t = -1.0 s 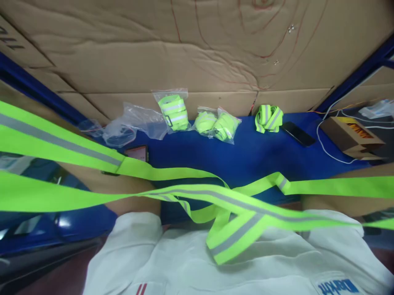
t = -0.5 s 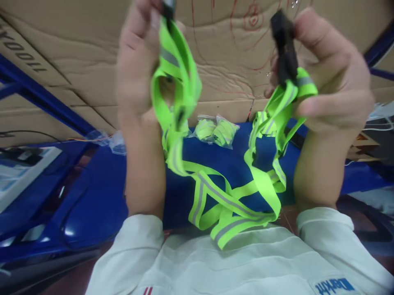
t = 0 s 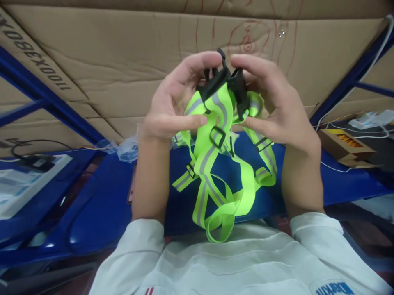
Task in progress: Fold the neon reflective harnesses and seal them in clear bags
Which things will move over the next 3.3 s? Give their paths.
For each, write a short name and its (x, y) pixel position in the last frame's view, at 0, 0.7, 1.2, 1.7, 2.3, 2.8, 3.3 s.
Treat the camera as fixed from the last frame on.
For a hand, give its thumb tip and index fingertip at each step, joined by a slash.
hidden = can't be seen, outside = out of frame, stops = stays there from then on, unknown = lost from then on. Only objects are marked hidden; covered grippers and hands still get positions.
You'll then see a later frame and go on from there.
neon reflective harness with black buckle: (222, 147) (236, 150) (230, 143) (231, 144) (232, 143) (234, 145) (236, 136)
left hand: (207, 125)/(217, 60) (185, 49)/(203, 40) (181, 55)/(194, 62) (182, 59)/(200, 70) (208, 61)/(210, 79) (218, 82)/(220, 71) (239, 93)/(235, 86)
right hand: (236, 122)/(227, 59) (264, 79)/(256, 64) (252, 93)/(242, 82) (255, 92)/(247, 75) (301, 82)/(240, 57) (244, 85)/(248, 92) (258, 72)/(252, 54)

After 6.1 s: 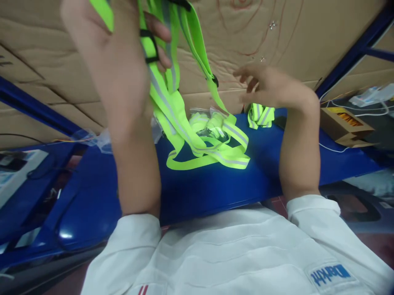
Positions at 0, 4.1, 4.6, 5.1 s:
neon reflective harness with black buckle: (175, 94) (318, 112) (315, 114) (268, 104)

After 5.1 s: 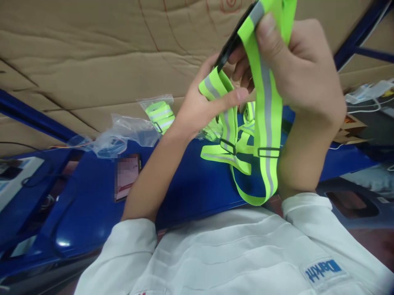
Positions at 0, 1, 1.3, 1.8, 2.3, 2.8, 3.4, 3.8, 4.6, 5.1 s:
neon reflective harness with black buckle: (255, 107) (222, 110) (214, 113) (221, 102) (228, 103) (233, 100) (227, 110) (227, 103) (218, 93) (212, 106)
left hand: (245, 91)/(241, 57) (217, 91)/(221, 81) (222, 91)/(219, 74) (235, 112)/(233, 95) (235, 92)/(235, 93) (236, 95)/(234, 89) (249, 116)/(242, 104) (249, 129)/(249, 115) (239, 113)/(238, 112) (235, 116)/(236, 124)
right hand: (262, 6)/(236, 71) (221, 74)/(221, 67) (222, 82)/(209, 48) (218, 52)/(222, 72) (236, 71)/(228, 33) (234, 78)/(231, 22) (231, 76)/(245, 87) (233, 53)/(238, 57) (226, 40)/(223, 60) (209, 65)/(205, 77)

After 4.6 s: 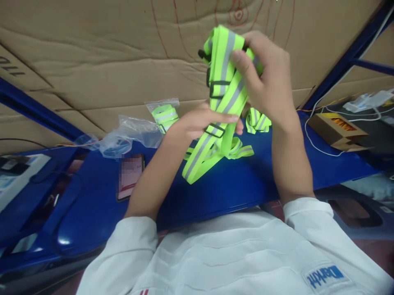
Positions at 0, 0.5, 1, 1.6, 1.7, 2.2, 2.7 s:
neon reflective harness with black buckle: (225, 98) (219, 111) (222, 89) (220, 100) (220, 101) (222, 74) (220, 91)
left hand: (244, 118)/(243, 116) (241, 121)/(240, 128) (244, 120)/(241, 119) (242, 109)/(243, 122) (245, 108)/(241, 121) (246, 100)/(240, 120) (238, 117)/(236, 123)
right hand: (235, 51)/(231, 69) (218, 74)/(213, 83) (226, 49)/(224, 58) (227, 49)/(229, 80) (224, 47)/(226, 92) (218, 57)/(219, 43) (236, 39)/(238, 48)

